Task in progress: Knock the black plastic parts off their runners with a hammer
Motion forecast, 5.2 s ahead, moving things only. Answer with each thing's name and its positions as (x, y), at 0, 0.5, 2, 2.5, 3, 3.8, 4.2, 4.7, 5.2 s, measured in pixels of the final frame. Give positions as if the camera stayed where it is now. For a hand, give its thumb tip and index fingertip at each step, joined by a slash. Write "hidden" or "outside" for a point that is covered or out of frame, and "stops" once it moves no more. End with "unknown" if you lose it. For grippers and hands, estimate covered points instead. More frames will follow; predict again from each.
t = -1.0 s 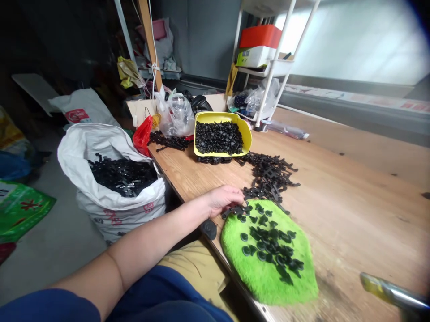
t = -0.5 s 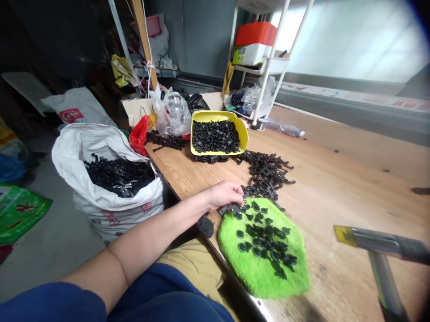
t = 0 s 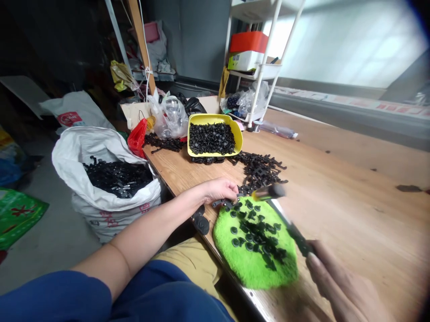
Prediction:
hammer with yellow and black head: (282, 217) (284, 212) hidden (277, 212) (277, 209) (280, 215) (280, 217) (272, 221) (263, 225)
right hand: (316, 269)/(307, 255) (301, 250)/(294, 249) unknown

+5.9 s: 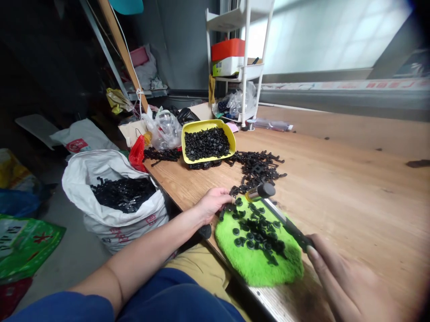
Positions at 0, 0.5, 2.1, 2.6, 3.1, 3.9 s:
hammer with yellow and black head: (279, 215) (275, 216) (259, 226) (287, 212) (281, 216) (271, 223)
black plastic runner with parts: (231, 205) (232, 207) (230, 206) (230, 205) (226, 199) (232, 194)
left hand: (237, 201)/(236, 199) (238, 202)/(237, 197) (237, 202)/(233, 198) (234, 200)/(232, 198) (228, 193)/(229, 192) (232, 195)/(230, 189)
right hand: (313, 255)/(304, 242) (311, 259)/(302, 237) (304, 262)/(293, 244) (322, 271)/(311, 244) unknown

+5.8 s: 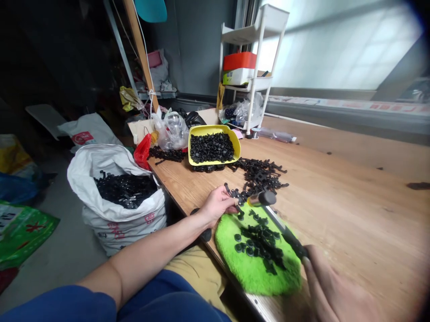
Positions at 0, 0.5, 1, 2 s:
hammer with yellow and black head: (277, 222) (275, 223) (287, 217) (284, 218)
black plastic runner with parts: (235, 199) (235, 199) (223, 197) (221, 235)
left hand: (242, 200)/(236, 194) (241, 201)/(235, 197) (221, 193)/(221, 192) (232, 227)/(234, 227)
right hand: (303, 262)/(293, 253) (300, 260)/(291, 253) (320, 256)/(309, 246) (311, 252)/(303, 250)

